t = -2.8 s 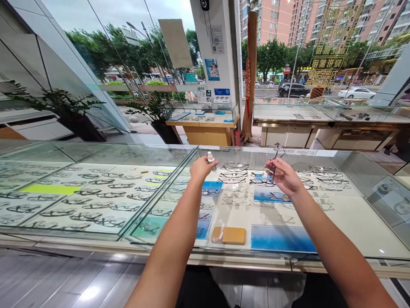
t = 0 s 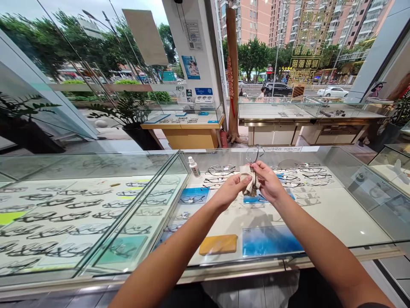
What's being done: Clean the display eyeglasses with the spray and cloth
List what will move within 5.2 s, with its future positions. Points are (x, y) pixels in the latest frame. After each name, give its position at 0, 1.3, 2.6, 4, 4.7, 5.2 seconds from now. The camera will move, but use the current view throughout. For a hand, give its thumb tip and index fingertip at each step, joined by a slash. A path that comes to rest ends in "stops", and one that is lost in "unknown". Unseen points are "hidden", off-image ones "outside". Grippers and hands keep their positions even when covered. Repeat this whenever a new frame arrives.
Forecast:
beige cleaning cloth: (247, 179) (248, 180) (243, 177) (246, 178) (232, 163) (226, 165)
gray metal-frame eyeglasses: (255, 171) (255, 171) (250, 172) (251, 169) (244, 176) (240, 180)
left hand: (253, 176)/(253, 179) (250, 172)/(252, 181) (257, 175)/(254, 176) (242, 164)/(249, 176) (243, 166)/(246, 168) (232, 161)/(235, 172)
right hand: (252, 164)/(253, 168) (253, 165)/(254, 168) (248, 169)/(251, 174) (253, 163)/(255, 167) (244, 174)/(247, 179) (238, 180)/(244, 187)

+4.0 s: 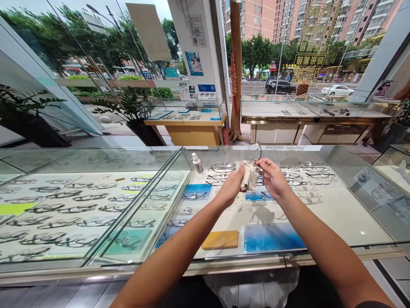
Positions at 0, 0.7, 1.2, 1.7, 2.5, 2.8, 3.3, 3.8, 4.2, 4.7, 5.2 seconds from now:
beige cleaning cloth: (249, 175) (235, 160) (230, 162) (229, 160) (235, 173) (235, 172) (224, 148) (206, 130) stops
gray metal-frame eyeglasses: (254, 167) (247, 174) (243, 178) (250, 169) (248, 172) (248, 171) (249, 139) (250, 117) (249, 117) (251, 114) (257, 110)
left hand: (245, 161)/(252, 174) (246, 164)/(249, 165) (236, 158)/(239, 169) (237, 157)/(235, 159) (251, 174)/(242, 154) (252, 175)/(244, 156) (250, 150)/(229, 124) (245, 130)/(213, 107) (240, 128)/(214, 108) (241, 124)/(217, 97) (240, 124)/(218, 98)
right hand: (257, 161)/(258, 164) (247, 172)/(250, 177) (242, 178)/(247, 185) (257, 163)/(259, 168) (256, 171)/(259, 175) (256, 172)/(260, 176) (274, 141)/(262, 139) (280, 135)/(283, 104) (279, 129)/(281, 107) (282, 127)/(286, 104) (286, 122)/(296, 99)

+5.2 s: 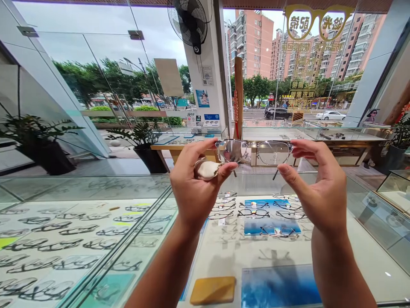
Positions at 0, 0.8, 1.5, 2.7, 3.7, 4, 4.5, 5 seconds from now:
beige cleaning cloth: (207, 169) (212, 168) (213, 169) (218, 166) (218, 162) (221, 163) (224, 167) (226, 164)
left hand: (238, 163)/(219, 140) (240, 163)/(224, 144) (243, 165)/(218, 147) (244, 158)/(218, 141) (242, 159)/(224, 140) (244, 160)/(227, 141) (249, 160)/(228, 142) (249, 160)/(234, 143)
right hand: (279, 162)/(287, 142) (278, 164)/(288, 143) (281, 158)/(283, 145) (283, 147)/(277, 138) (282, 147)/(279, 149) (282, 145)/(281, 149) (284, 141)/(283, 149) (287, 142)/(286, 148)

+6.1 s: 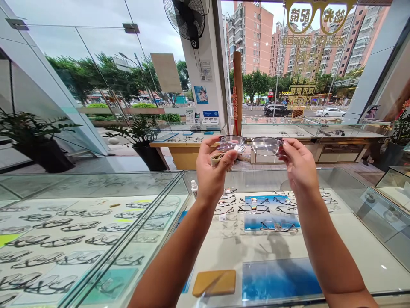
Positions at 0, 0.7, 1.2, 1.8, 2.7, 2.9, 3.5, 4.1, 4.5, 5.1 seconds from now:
beige cleaning cloth: (218, 158) (224, 162) (225, 171) (231, 183) hidden hidden hidden (228, 197) (235, 205) (233, 205)
gray metal-frame eyeglasses: (250, 145) (246, 174) (242, 174) (232, 175) hidden hidden hidden hidden hidden hidden
dark red thin-frame eyeglasses: hidden hidden hidden hidden hidden hidden hidden (242, 196) (249, 203) (248, 202)
left hand: (234, 149)/(223, 137) (243, 163)/(248, 141) (237, 151)/(248, 151) (246, 153)/(240, 170) (221, 208)/(220, 207) (220, 209)/(220, 207) (219, 209)/(221, 205) (241, 198)/(236, 201) (253, 203)/(244, 207) (251, 203)/(245, 205)
right hand: (280, 141)/(276, 143) (248, 171)/(252, 176) (247, 171)/(247, 172) (246, 170)/(241, 173) (258, 186)/(256, 185) (260, 188)/(256, 186) (257, 186)/(257, 186) (248, 205)/(255, 211) (248, 203)/(256, 210) (251, 203)/(253, 210)

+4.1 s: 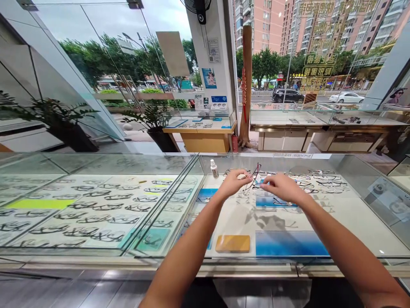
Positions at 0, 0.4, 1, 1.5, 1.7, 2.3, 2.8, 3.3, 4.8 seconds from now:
beige cleaning cloth: (242, 177) (251, 183) (252, 181) (250, 182) (250, 182) (253, 184) (252, 182) (242, 176) (252, 196)
dark red thin-frame eyeglasses: (255, 177) (261, 183) (261, 182) (260, 181) (260, 181) (264, 183) (264, 181) (261, 182) (276, 177)
left hand: (254, 179)/(249, 181) (266, 182)/(256, 186) (264, 182)/(258, 185) (260, 181)/(256, 183) (260, 181)/(256, 185) (265, 184)/(259, 187) (265, 183)/(259, 185) (251, 170)/(247, 174) (257, 203)/(254, 199)
right hand: (261, 185)/(267, 190) (261, 183)/(268, 190) (264, 182)/(265, 189) (276, 174)/(273, 176) (278, 172)/(278, 169) (265, 180)/(272, 172) (272, 180)/(272, 165) (271, 182)/(267, 179) (270, 178)/(266, 181)

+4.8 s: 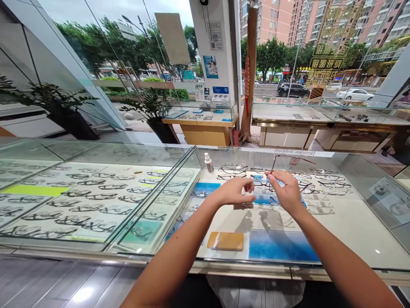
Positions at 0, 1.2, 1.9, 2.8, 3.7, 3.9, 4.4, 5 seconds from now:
small white spray bottle: (209, 163) (208, 162) (223, 166) (237, 175) (236, 173) (239, 177) (248, 184) (254, 187)
beige cleaning cloth: (247, 193) (242, 202) stops
dark red thin-frame eyeglasses: (274, 174) (271, 173) (271, 173) (270, 176) (268, 177) (266, 179) (261, 184) (268, 179)
left hand: (252, 201)/(250, 196) (217, 162)/(210, 160) (232, 173)/(228, 173) (247, 186)/(240, 185) (248, 178)/(238, 183) (233, 167)/(240, 186) (253, 177)/(241, 195) (262, 191)/(245, 199)
right hand: (268, 175)/(263, 178) (269, 173)/(263, 176) (268, 174)/(264, 179) (265, 176)/(262, 182) (262, 178)/(258, 184) (260, 181)/(255, 186) (257, 189)/(251, 200) (262, 179)/(255, 187)

